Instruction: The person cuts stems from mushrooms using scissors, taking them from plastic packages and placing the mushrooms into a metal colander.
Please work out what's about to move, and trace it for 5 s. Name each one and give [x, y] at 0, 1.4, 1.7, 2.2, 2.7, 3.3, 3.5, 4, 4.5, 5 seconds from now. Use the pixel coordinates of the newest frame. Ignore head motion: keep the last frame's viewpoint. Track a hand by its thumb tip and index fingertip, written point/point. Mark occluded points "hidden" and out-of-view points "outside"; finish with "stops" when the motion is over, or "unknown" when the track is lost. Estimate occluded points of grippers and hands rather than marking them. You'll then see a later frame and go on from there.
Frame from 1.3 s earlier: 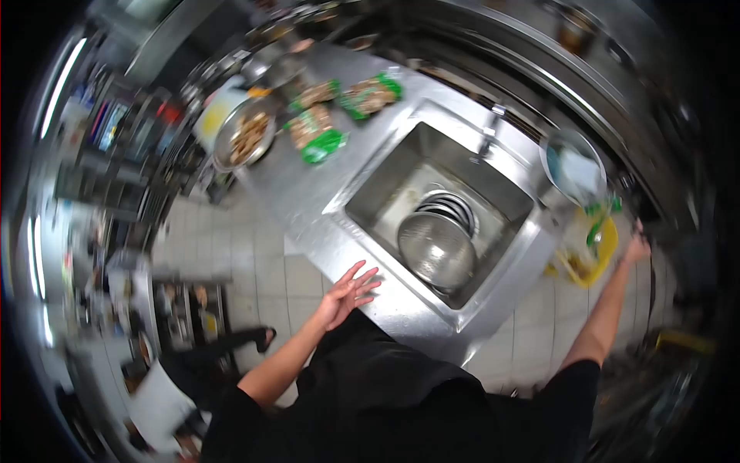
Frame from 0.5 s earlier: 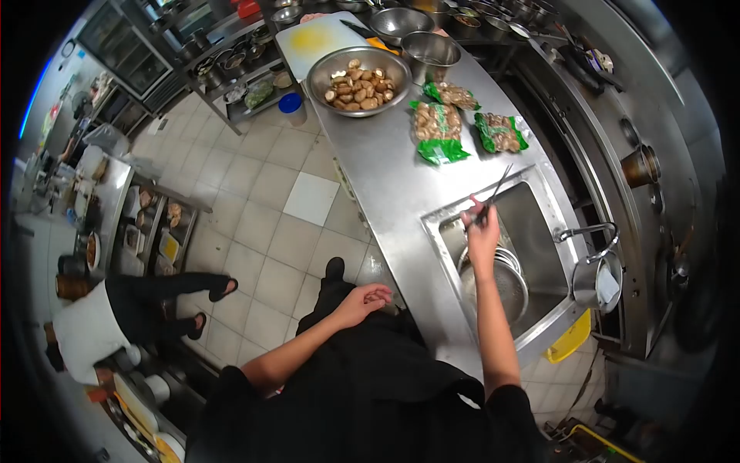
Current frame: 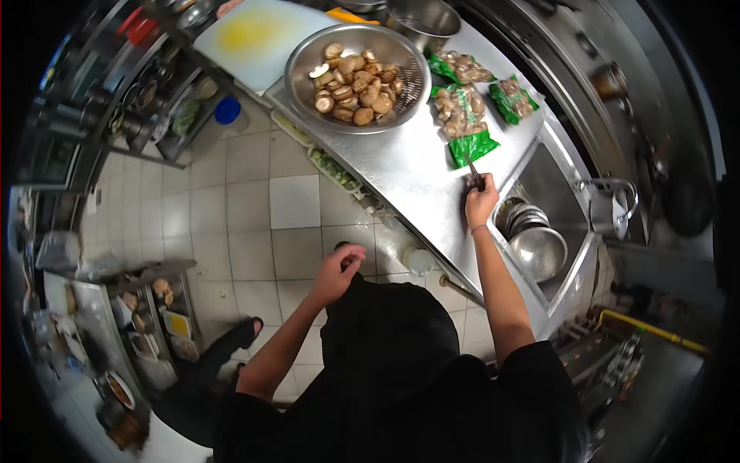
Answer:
black-handled scissors: [474, 176] [449, 250] [446, 228] [450, 229] [478, 176] [476, 168] [491, 182] [501, 202] [495, 269] [449, 225]
green and clear mushroom bag: [464, 123] [465, 213] [457, 212] [459, 185] [445, 173] [442, 182] [456, 186] stops
left hand: [357, 261]/[362, 250] [468, 187]/[474, 185] [454, 192]/[462, 189] [453, 165]/[458, 165] [449, 177]/[448, 175] [441, 190]/[446, 185] [449, 184]/[449, 182] [447, 164]/[453, 164] [442, 207]/[453, 207] [453, 182]/[471, 169]
right hand: [475, 190]/[475, 180] [433, 258]/[438, 242] [443, 238]/[420, 230] [434, 235]/[433, 225] [457, 181]/[465, 185] [468, 193]/[476, 183] [492, 196]/[498, 186] [490, 212]/[498, 206] [474, 259]/[483, 261] [430, 233]/[450, 231]

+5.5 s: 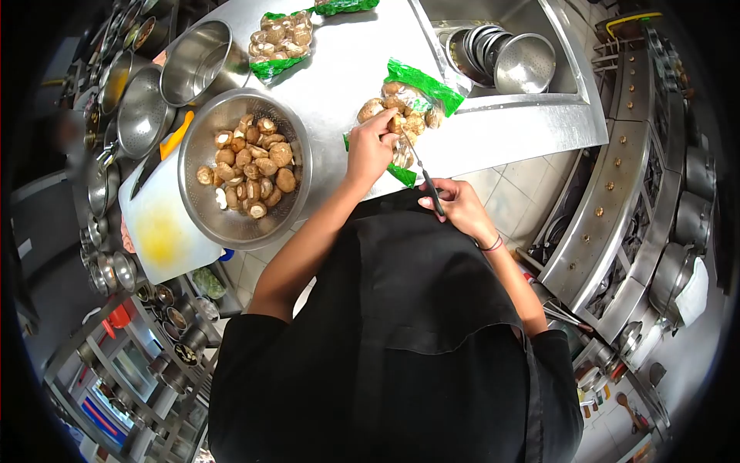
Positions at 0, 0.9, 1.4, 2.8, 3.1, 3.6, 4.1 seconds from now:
black-handled scissors: [425, 177] [454, 144] [438, 134] [470, 134] [457, 138] [458, 137] [464, 134]
shiitake mushroom: hidden hidden hidden [410, 110] [406, 114] [400, 115] [396, 120]
left hand: [394, 136]/[396, 110] [396, 127]/[375, 105] [390, 132]/[375, 116] [419, 125]/[402, 101] [414, 126]/[400, 104] [408, 128]/[389, 107] [400, 128]/[390, 108]
right hand: [420, 203]/[422, 192] [459, 163]/[457, 159] [457, 144]/[451, 154] [491, 162]/[488, 155] [475, 162]/[479, 154] [478, 158]/[485, 152] [474, 155]/[475, 155]

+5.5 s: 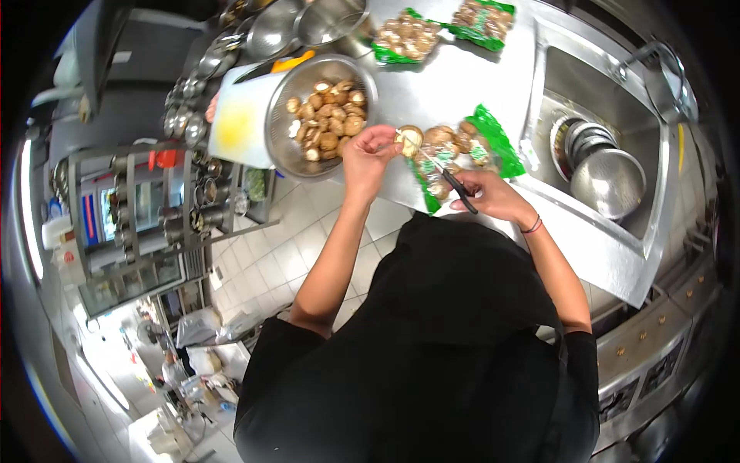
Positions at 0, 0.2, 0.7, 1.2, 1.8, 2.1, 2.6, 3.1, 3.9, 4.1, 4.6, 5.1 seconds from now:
black-handled scissors: [449, 177] [388, 156] [549, 170] [505, 193] [483, 199] [484, 204] [531, 213] [515, 210] [494, 188] [489, 188] [484, 197] [506, 183]
shiitake mushroom: [408, 139] [341, 127] hidden hidden hidden hidden hidden hidden hidden hidden hidden hidden
shiitake mushroom: hidden hidden hidden [458, 146] [451, 157] [453, 161] hidden hidden hidden hidden hidden hidden
shiitake mushroom: hidden hidden hidden hidden hidden hidden hidden [463, 148] [461, 144] [456, 146] [452, 160] hidden
left hand: [404, 149]/[396, 135] [329, 130]/[312, 118] [453, 162]/[459, 152] [450, 153]/[455, 140] [453, 169]/[448, 132] [455, 174]/[453, 137] [441, 157]/[444, 148] [459, 146]/[460, 135] [461, 161]/[460, 132] [455, 163]/[453, 132] [452, 172]/[453, 155] [352, 136]/[339, 137]
right hand: [449, 205]/[462, 196] [384, 176]/[404, 172] [533, 200]/[534, 190] [495, 217]/[503, 210] [487, 231]/[498, 219] [487, 231]/[496, 228] [519, 238]/[521, 230] [506, 243]/[514, 227] [492, 222]/[508, 206] [490, 221]/[504, 207] [494, 224]/[499, 219] [500, 194]/[499, 186]

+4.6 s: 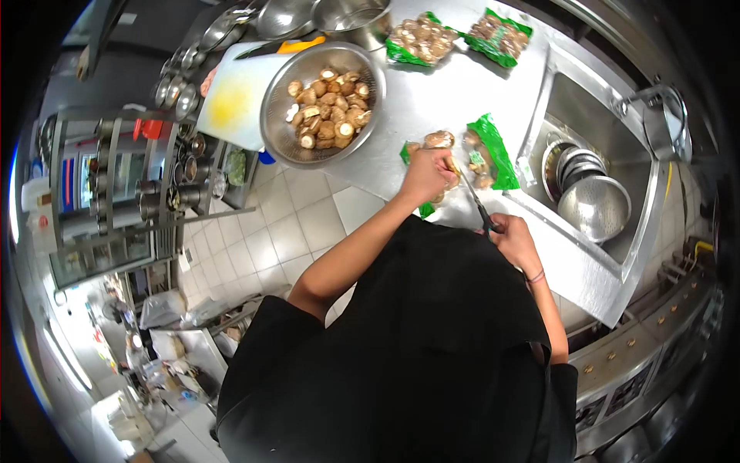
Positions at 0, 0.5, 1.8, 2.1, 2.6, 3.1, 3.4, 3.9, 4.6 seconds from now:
black-handled scissors: [479, 206] [504, 195] [529, 215] [504, 213] [477, 205] [479, 213] [499, 226] [362, 305] [280, 423]
shiitake mushroom: hidden hidden hidden [458, 142] [457, 157] [447, 159] [376, 107] hidden hidden
left hand: [450, 178]/[453, 161] [358, 127]/[344, 126] [472, 139]/[472, 128] [447, 138]/[448, 129] [451, 159]/[449, 146] [443, 163]/[442, 148] [383, 119]/[374, 96] [354, 306]/[351, 294] [275, 428]/[278, 423]
right hand: [486, 233]/[491, 230] [498, 205]/[497, 197] [511, 238]/[519, 222] [493, 240]/[506, 220] [471, 236]/[485, 232] [471, 231]/[473, 237] [485, 248]/[486, 244] [356, 309]/[359, 306] [281, 423]/[280, 420]

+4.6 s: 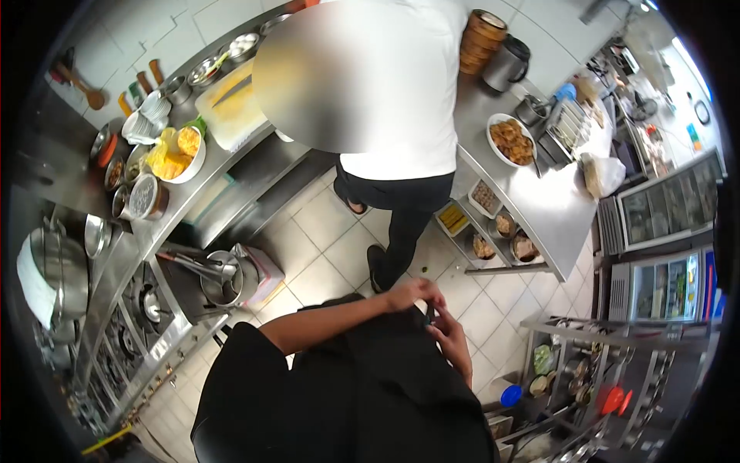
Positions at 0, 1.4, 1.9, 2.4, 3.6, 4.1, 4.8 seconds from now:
black-handled scissors: [430, 313] [323, 119] [329, 163] [335, 271] outside outside outside
left hand: [437, 292]/[435, 303] [315, 122]/[310, 129] [321, 163]/[320, 170] [326, 256]/[329, 260] outside outside outside
right hand: [428, 328]/[432, 308] [345, 122]/[349, 116] [409, 214]/[415, 208] [363, 299]/[378, 290] outside outside outside

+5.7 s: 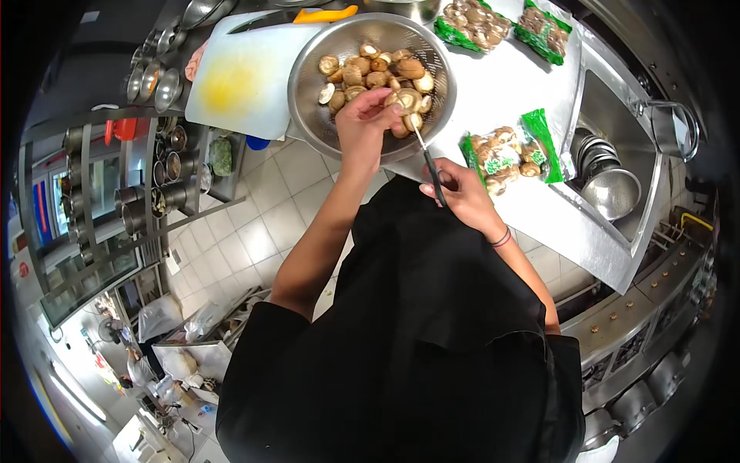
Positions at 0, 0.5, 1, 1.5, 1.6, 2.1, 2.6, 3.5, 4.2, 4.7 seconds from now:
black-handled scissors: [429, 161] [555, 193] [568, 212] [536, 215] [536, 220] [575, 218] [537, 225] [508, 237] [577, 226] [546, 212]
shiitake mushroom: hidden hidden [526, 146] [513, 167] [506, 167] hidden hidden hidden hidden hidden
left hand: [397, 105]/[391, 91] [506, 140]/[520, 140] [527, 154]/[522, 143] [519, 174]/[511, 157] [511, 174]/[507, 159] [509, 156]/[520, 148] [527, 171]/[537, 158] [506, 173]/[524, 155] [510, 139]/[509, 132] [527, 160]/[527, 151]
right hand: [420, 188]/[429, 178] [538, 205]/[540, 195] [563, 237]/[568, 223] [535, 241]/[535, 232] [534, 240]/[534, 237] [566, 236]/[563, 230] [523, 246]/[536, 234] [498, 242]/[503, 238] [565, 239]/[570, 223] [541, 238]/[545, 227]

